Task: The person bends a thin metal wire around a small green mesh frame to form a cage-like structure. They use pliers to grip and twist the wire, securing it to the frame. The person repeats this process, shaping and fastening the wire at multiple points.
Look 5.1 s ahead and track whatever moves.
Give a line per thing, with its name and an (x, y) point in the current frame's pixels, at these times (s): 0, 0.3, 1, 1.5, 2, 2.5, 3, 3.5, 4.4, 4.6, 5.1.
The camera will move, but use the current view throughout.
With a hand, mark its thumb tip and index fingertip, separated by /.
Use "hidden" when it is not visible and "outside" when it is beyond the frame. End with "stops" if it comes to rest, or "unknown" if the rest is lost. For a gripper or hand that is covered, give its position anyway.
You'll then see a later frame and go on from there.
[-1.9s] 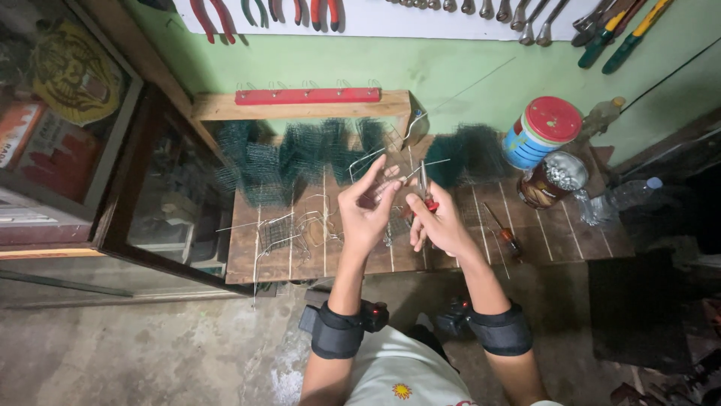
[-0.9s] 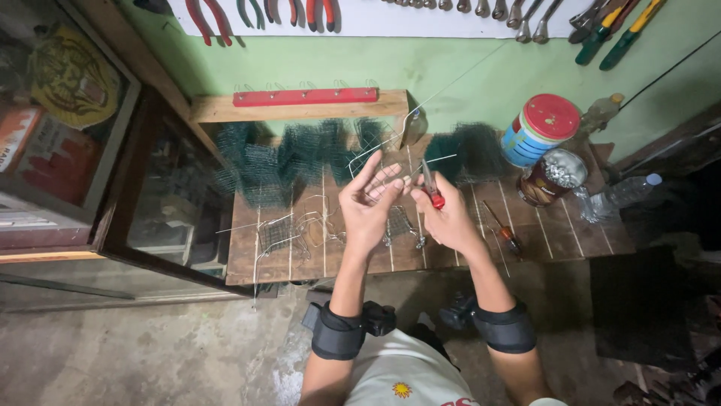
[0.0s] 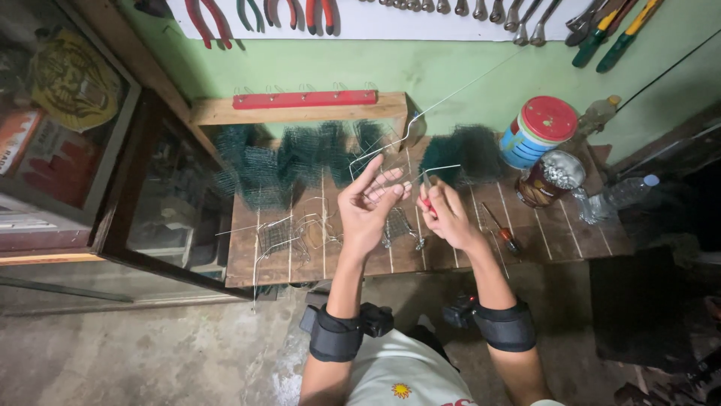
red-handled needle-nose pliers: (429, 197) (430, 198) (429, 201) (432, 202) (436, 193) (446, 187) (448, 184) (450, 180) (445, 188) (447, 186) (456, 186)
bent wire frame with small mesh panel: (392, 166) (392, 167) (395, 166) (403, 168) (409, 170) (410, 173) (411, 179) (416, 183) (393, 172) (394, 172) (406, 168)
left hand: (396, 190)/(382, 155) (398, 190)/(383, 155) (400, 190)/(386, 154) (406, 191)/(393, 154) (408, 193)/(398, 162) (406, 194)/(401, 164) (406, 200)/(406, 169) (405, 203)/(410, 175) (399, 193)/(390, 172) (401, 193)/(394, 173) (409, 188)/(404, 172)
right hand: (434, 189)/(426, 202) (434, 188)/(425, 204) (439, 189)/(423, 202) (441, 190)/(419, 203) (441, 184)/(429, 190) (441, 186)/(438, 176) (442, 184)/(441, 181) (438, 188)/(445, 173) (427, 181)/(422, 178) (429, 181)/(424, 180) (461, 181)/(441, 187)

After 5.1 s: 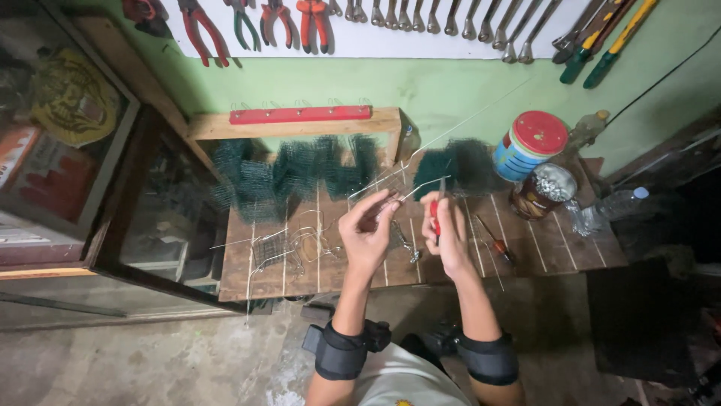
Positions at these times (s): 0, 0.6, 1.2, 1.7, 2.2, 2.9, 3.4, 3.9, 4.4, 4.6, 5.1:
red-handled needle-nose pliers: (439, 203) (476, 193) (488, 189) (481, 191) (487, 194) (496, 198) (495, 192) (495, 189) (473, 211) stops
bent wire frame with small mesh panel: (390, 186) (436, 182) (455, 189) (452, 199) (456, 204) (445, 180) (449, 180) (451, 180) (451, 180) (450, 183) (441, 185)
left hand: (393, 206)/(387, 191) (430, 203)/(421, 175) (446, 207)/(443, 179) (450, 214)/(449, 189) (453, 219)/(453, 194) (456, 203)/(432, 173) (457, 202)/(444, 177) (455, 201)/(447, 180) (456, 202)/(454, 183) (455, 204)/(452, 185) (445, 204)/(437, 185)
right hand: (444, 198)/(425, 204) (469, 194)/(470, 195) (481, 198)/(479, 186) (478, 205)/(478, 185) (480, 210)/(482, 189) (480, 194)/(468, 182) (478, 186)/(468, 183) (476, 184)/(474, 186) (483, 199)/(466, 215) (479, 200)/(468, 220) (474, 201)/(466, 222)

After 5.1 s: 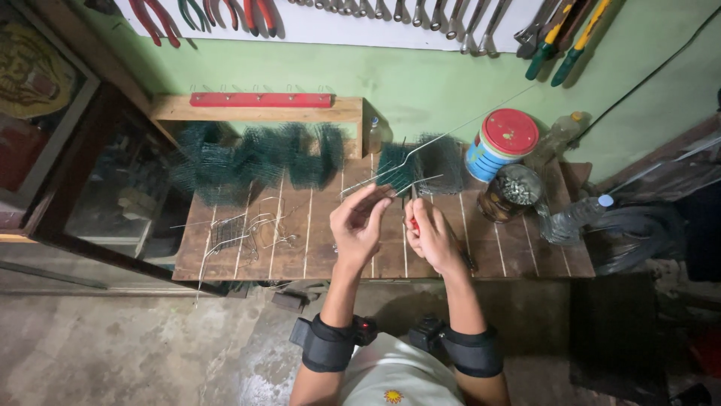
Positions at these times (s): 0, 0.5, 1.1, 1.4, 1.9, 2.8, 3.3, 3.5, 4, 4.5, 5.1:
red-handled needle-nose pliers: (415, 212) (414, 210) (420, 209) (429, 206) (432, 205) (435, 210) (437, 204) (436, 202) (439, 203) (445, 191) (448, 172)
bent wire frame with small mesh panel: (384, 183) (379, 184) (384, 183) (389, 182) (392, 183) (382, 184) (381, 182) (381, 183) (389, 183) (391, 201) (399, 201)
left hand: (385, 203)/(375, 183) (378, 204)/(366, 179) (385, 205)/(372, 177) (389, 207)/(374, 170) (392, 209)/(377, 168) (385, 206)/(370, 178) (388, 206)/(373, 179) (387, 206)/(373, 181) (392, 207)/(376, 176) (375, 199)/(355, 160) (387, 199)/(386, 191)
right hand: (420, 201)/(411, 223) (418, 204)/(412, 225) (422, 203)/(416, 222) (426, 206)/(418, 214) (426, 206)/(426, 211) (421, 203)/(412, 187) (419, 194)/(411, 185) (415, 193)/(408, 187) (417, 193)/(414, 192) (421, 192)/(420, 195) (423, 181)/(424, 184)

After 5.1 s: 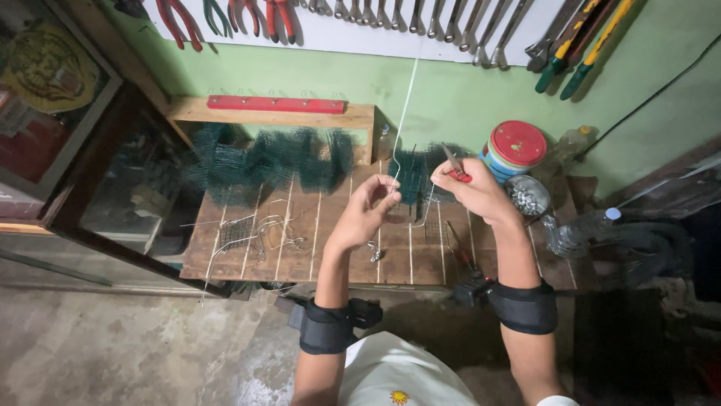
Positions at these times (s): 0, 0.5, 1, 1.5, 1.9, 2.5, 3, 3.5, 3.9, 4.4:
red-handled needle-nose pliers: (458, 171) (461, 165) (466, 161) (467, 163) (456, 189) (455, 193) (459, 194) (461, 197) (466, 196) (470, 192)
bent wire frame with small mesh panel: (410, 197) (413, 193) (417, 190) (406, 174) (408, 173) (413, 183) (417, 185) stops
left hand: (399, 196)/(398, 188) (407, 205)/(397, 195) (404, 195)/(399, 188) (389, 178)/(383, 173) (395, 183)/(384, 180) (401, 194)/(393, 190) (402, 190)/(398, 187) (405, 194)/(394, 192) (407, 195)/(395, 193) (408, 200)/(395, 195)
right hand: (434, 179)/(435, 183) (440, 175)/(441, 177) (443, 170)/(445, 172) (446, 162)/(437, 159) (447, 173)/(433, 173) (458, 174)/(441, 179) (455, 182)/(447, 185) stops

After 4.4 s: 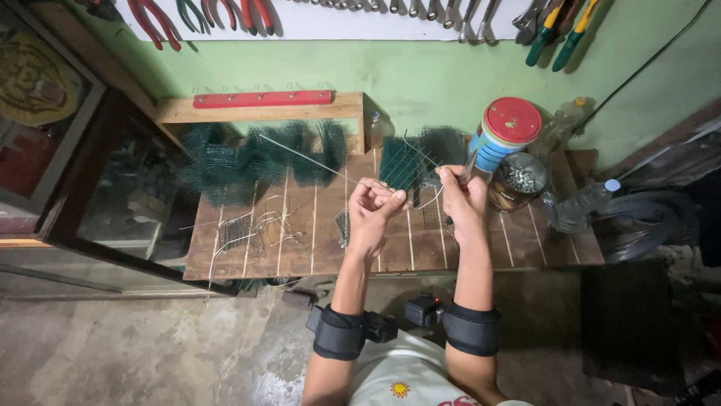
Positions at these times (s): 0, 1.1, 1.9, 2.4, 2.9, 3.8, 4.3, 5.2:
red-handled needle-nose pliers: (463, 180) (463, 181) (452, 188) (422, 202) (417, 199) (417, 202) (417, 201) (410, 205)
bent wire frame with small mesh panel: (408, 179) (404, 179) (389, 171) (387, 165) (381, 164) stops
left hand: (399, 193)/(385, 189) (397, 193)/(383, 195) (379, 190)/(362, 186) (377, 184)/(362, 186) (374, 183)/(358, 188) (373, 181)/(358, 183) (375, 183)/(358, 188) (377, 180)/(357, 190)
right hand: (444, 171)/(438, 172) (443, 172)/(438, 171) (423, 180)/(427, 166) (398, 198)/(401, 189) (398, 193)/(401, 188) (391, 193)/(397, 178) (390, 194)/(397, 184) (403, 190)/(397, 183)

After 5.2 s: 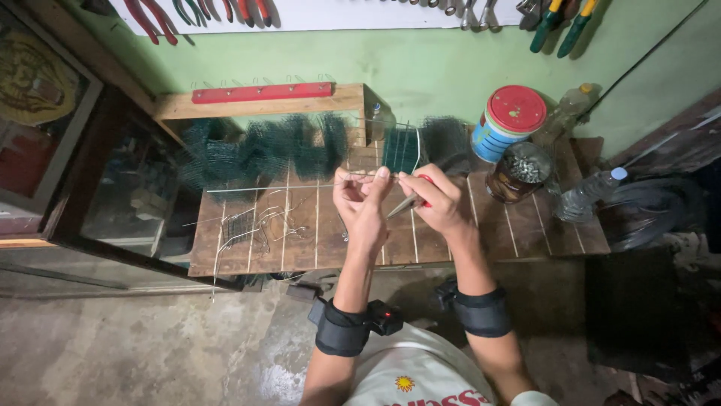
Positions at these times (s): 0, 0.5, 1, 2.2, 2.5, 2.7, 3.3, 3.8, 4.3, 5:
red-handled needle-nose pliers: (417, 197) (414, 200) (462, 172) (416, 181) (408, 182) stops
bent wire frame with small mesh panel: (389, 152) (388, 155) (388, 155) (381, 153) (372, 143) (371, 141) stops
left hand: (383, 172)/(363, 182) (381, 177)/(360, 186) (376, 180)/(358, 185) (378, 164)/(384, 157) (370, 166)/(363, 145) (372, 167)/(363, 143) (367, 162)/(360, 138) (363, 158)/(355, 135) (361, 161)/(355, 142) (366, 166)/(357, 140)
right hand: (410, 182)/(404, 175) (401, 181)/(402, 182) (438, 156)/(439, 139) (410, 180)/(396, 162) (397, 179)/(388, 166) (390, 171)/(389, 161) (389, 167)/(386, 156) (381, 165)/(386, 155) (381, 168)/(384, 162) (386, 168)/(389, 160)

